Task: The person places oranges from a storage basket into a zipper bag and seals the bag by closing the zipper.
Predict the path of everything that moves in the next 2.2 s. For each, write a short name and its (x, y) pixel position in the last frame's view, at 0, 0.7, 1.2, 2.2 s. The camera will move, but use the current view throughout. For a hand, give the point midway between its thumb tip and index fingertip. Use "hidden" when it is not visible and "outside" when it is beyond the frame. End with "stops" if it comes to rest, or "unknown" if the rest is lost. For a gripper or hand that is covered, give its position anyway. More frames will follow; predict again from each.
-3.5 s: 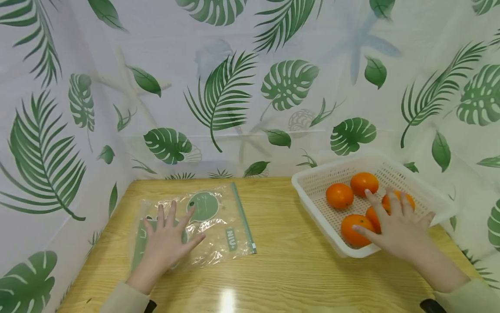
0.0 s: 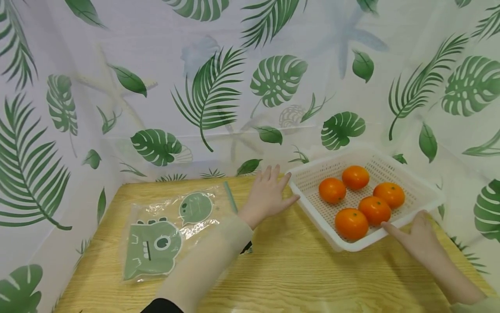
left hand: (299, 182) (303, 177) (303, 180) (300, 193)

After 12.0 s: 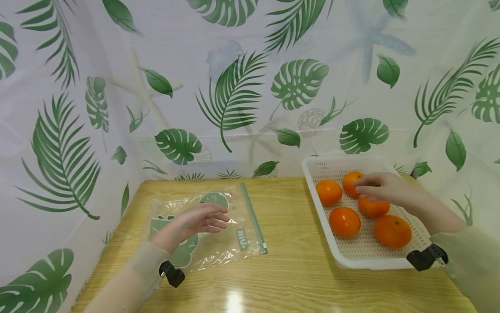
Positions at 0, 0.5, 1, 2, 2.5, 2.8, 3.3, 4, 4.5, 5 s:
left hand: (235, 206) (232, 205) (229, 210) (238, 215) (242, 213) (241, 213) (242, 216) (248, 216) (248, 209) (250, 203)
right hand: (353, 186) (321, 183) (298, 190) (273, 218) (266, 225) (267, 221) (262, 222) (254, 224) (250, 218) (249, 212)

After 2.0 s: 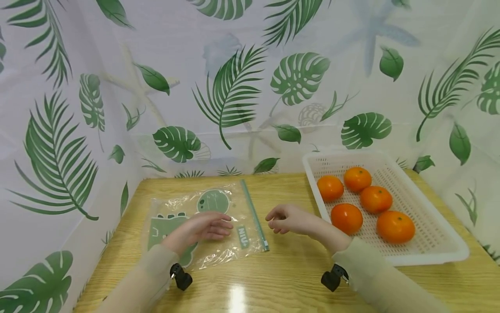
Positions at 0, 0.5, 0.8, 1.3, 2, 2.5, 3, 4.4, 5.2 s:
clear zipper bag with green cartoon print: (205, 224) (205, 224) (205, 224) (203, 226) (200, 226) (202, 225) (205, 221) (211, 217) (213, 217)
left hand: (238, 213) (242, 211) (242, 210) (243, 214) (248, 214) (248, 207) (250, 201) (249, 191) (243, 190)
right hand: (274, 216) (267, 223) (268, 219) (263, 219) (254, 222) (250, 217) (250, 210) (256, 198) (261, 197)

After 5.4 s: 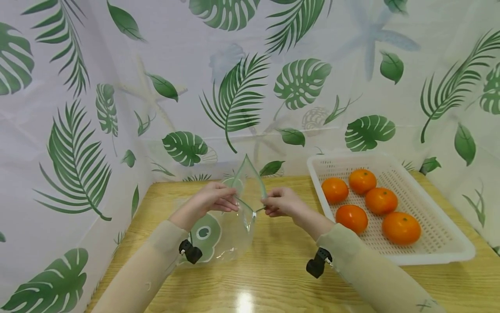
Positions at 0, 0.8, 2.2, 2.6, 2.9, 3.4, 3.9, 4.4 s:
left hand: (247, 191) (238, 183) (224, 177) (226, 178) (227, 178) (226, 178) (230, 179) (233, 178)
right hand: (269, 199) (273, 199) (280, 198) (281, 197) (278, 200) (278, 201) (276, 199) (274, 197)

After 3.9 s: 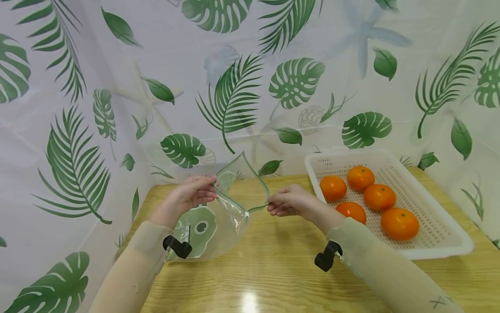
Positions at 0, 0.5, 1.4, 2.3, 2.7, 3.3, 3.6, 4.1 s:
right hand: (274, 199) (272, 197) (298, 180) (333, 179) (346, 183) (355, 188) (357, 194) (358, 202)

